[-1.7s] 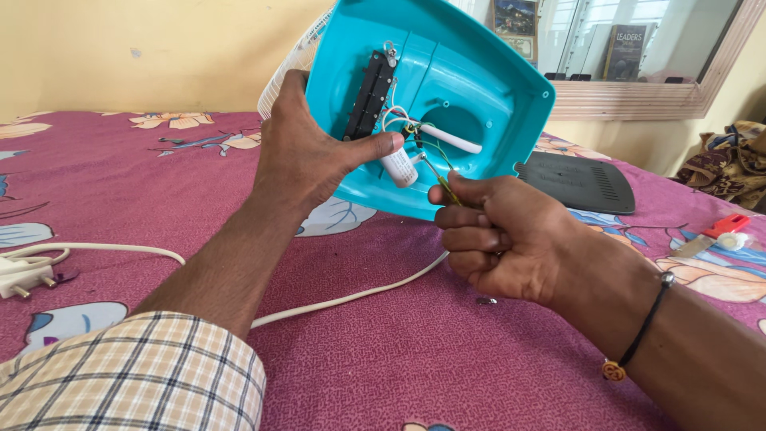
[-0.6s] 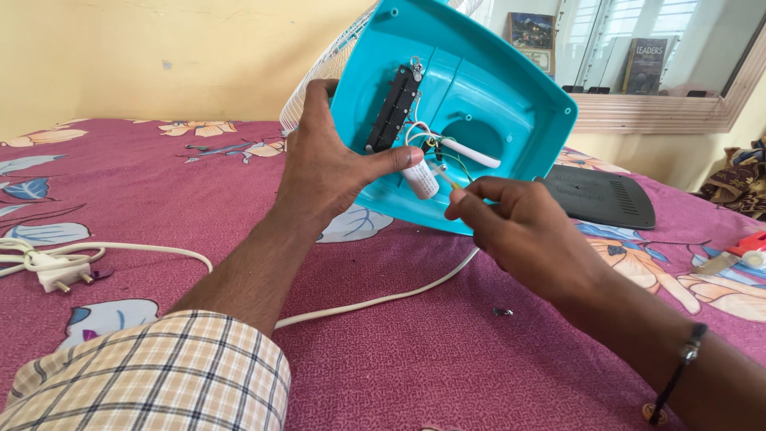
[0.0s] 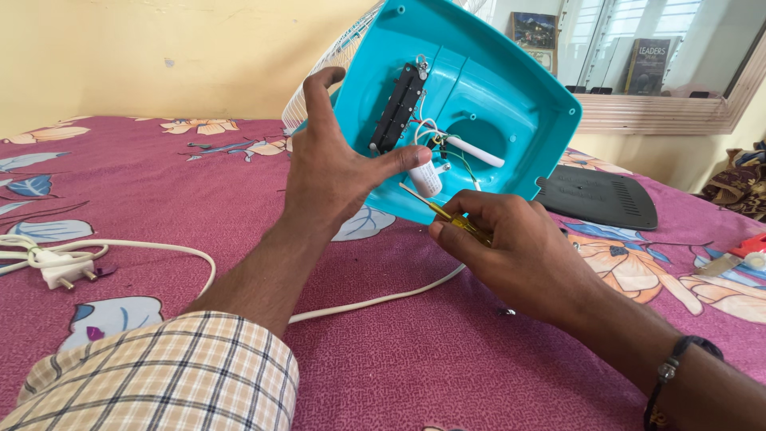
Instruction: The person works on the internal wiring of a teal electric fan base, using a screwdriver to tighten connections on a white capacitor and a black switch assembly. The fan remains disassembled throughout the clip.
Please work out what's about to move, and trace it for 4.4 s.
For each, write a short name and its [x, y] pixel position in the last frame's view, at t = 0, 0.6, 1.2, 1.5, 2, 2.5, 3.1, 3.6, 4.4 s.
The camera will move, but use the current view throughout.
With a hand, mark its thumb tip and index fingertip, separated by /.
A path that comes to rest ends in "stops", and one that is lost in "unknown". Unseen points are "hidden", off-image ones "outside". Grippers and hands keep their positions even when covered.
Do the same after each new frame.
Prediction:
yellow screwdriver: [450, 219] [456, 212] [491, 180] [498, 180] [490, 175] [485, 172] [446, 119] [447, 130] [446, 128]
left hand: [428, 155]/[346, 77] [413, 125]/[358, 99] [393, 84]/[363, 94] [409, 61]/[363, 32] [434, 97]/[398, 48] [418, 106]/[380, 64] [410, 104]/[375, 74] [409, 102]/[368, 72] [411, 109]/[373, 70]
right hand: [427, 224]/[444, 235] [439, 220]/[444, 214] [485, 190]/[492, 180] [485, 185]/[495, 182] [479, 176]/[485, 180] [476, 179]/[478, 173] [433, 124]/[429, 99] [434, 139]/[428, 113] [435, 135]/[427, 107]

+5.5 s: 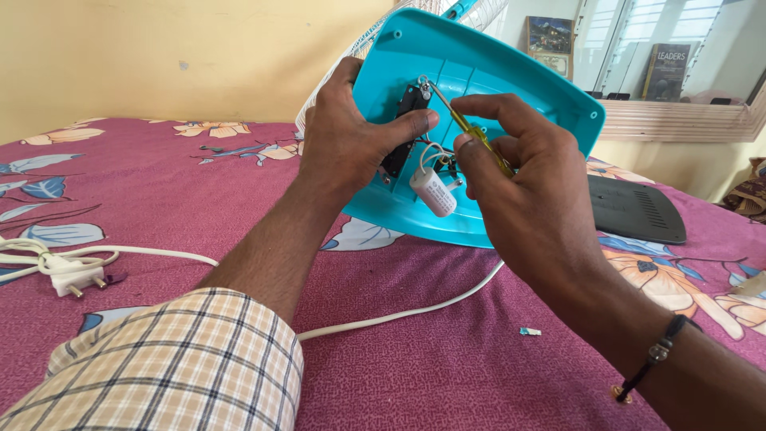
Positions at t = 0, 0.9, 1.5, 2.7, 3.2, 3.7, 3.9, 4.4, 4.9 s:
yellow screwdriver: [472, 132] [464, 115] [464, 120] [480, 120] [477, 121] [463, 119] [457, 123] [480, 118] [487, 122]
right hand: [461, 143]/[456, 113] [467, 121]/[454, 111] [491, 129]/[437, 113] [470, 126]/[460, 107] [468, 131]/[459, 111] [471, 121]/[461, 122] [493, 121]/[448, 130] [478, 123]/[477, 116] [476, 134]/[475, 116]

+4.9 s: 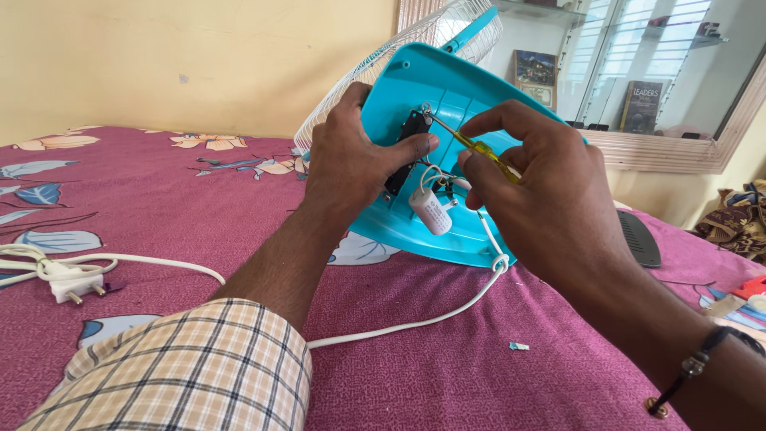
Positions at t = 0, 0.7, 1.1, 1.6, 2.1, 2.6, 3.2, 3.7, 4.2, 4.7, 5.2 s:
yellow screwdriver: [478, 147] [455, 140] [464, 160] [481, 148] [472, 150] [459, 151] [480, 164] [479, 149] [472, 143] [450, 152] [480, 162]
right hand: [468, 158]/[467, 141] [456, 145]/[461, 142] [485, 148]/[497, 161] [480, 161]/[469, 141] [476, 164]/[464, 142] [470, 150]/[455, 144] [490, 164]/[480, 164] [478, 163]/[471, 145] [474, 148]/[470, 138] [457, 149]/[463, 160] [496, 152]/[492, 168]

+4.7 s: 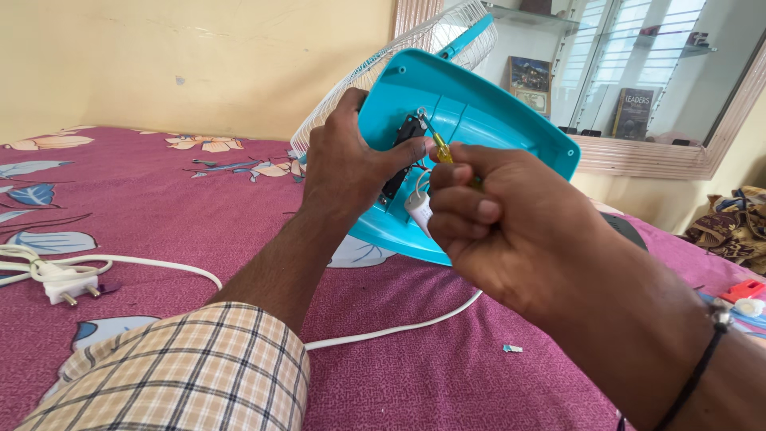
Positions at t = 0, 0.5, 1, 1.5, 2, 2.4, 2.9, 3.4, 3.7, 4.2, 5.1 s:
yellow screwdriver: [445, 156] [474, 166] [476, 147] [474, 145] [465, 160] [495, 172] [488, 142] [485, 143] [483, 141] [478, 144] [469, 166]
left hand: [431, 148]/[382, 106] [435, 147]/[383, 105] [431, 147]/[385, 106] [434, 146]/[385, 103] [432, 148]/[385, 107] [432, 145]/[386, 106] [427, 132]/[387, 106] stops
right hand: [452, 153]/[458, 163] [490, 156]/[486, 171] [470, 159]/[464, 136] [475, 152]/[467, 135] [480, 144]/[490, 165] [496, 150]/[489, 173] [485, 159]/[496, 130] [485, 158]/[492, 131] [481, 154]/[480, 126] [473, 152]/[474, 130] [485, 160]/[466, 175]

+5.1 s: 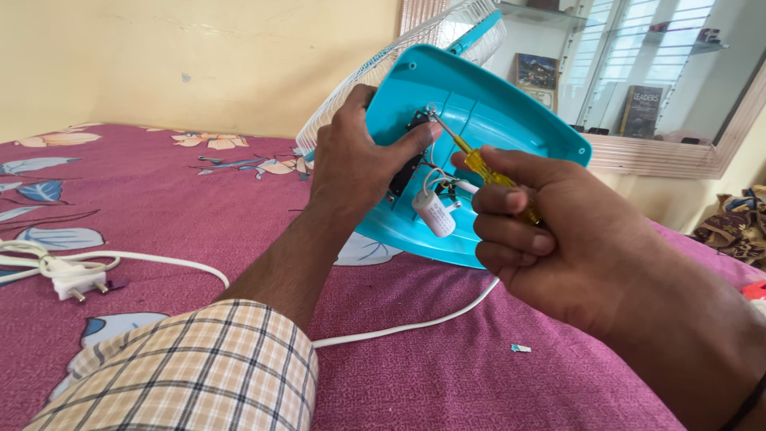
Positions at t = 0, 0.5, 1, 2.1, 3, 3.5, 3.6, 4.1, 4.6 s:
yellow screwdriver: [476, 163] [486, 144] [484, 143] [461, 155] [499, 138] [483, 143] [481, 142] [460, 142] [467, 155]
right hand: [492, 157]/[473, 172] [480, 153]/[475, 132] [479, 154]/[470, 132] [471, 141]/[438, 156] [492, 148]/[485, 125] [475, 150]/[468, 130] [476, 148]/[467, 127] [461, 141]/[452, 147] [485, 156]/[506, 161]

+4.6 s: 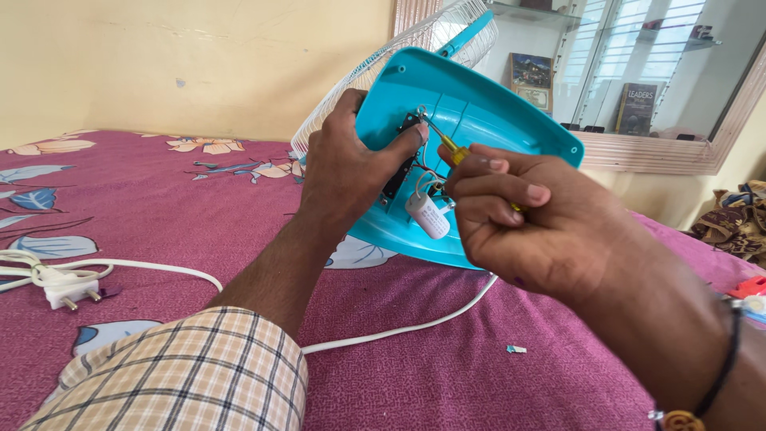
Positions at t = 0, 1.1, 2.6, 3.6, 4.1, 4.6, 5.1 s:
yellow screwdriver: [461, 156] [477, 142] [480, 149] [478, 133] [469, 148] [507, 156] [479, 142]
right hand: [479, 157]/[499, 161] [468, 153]/[466, 133] [472, 158]/[477, 141] [468, 135]/[460, 130] [481, 133]/[458, 140] [509, 139]/[498, 149] [467, 155]/[467, 133]

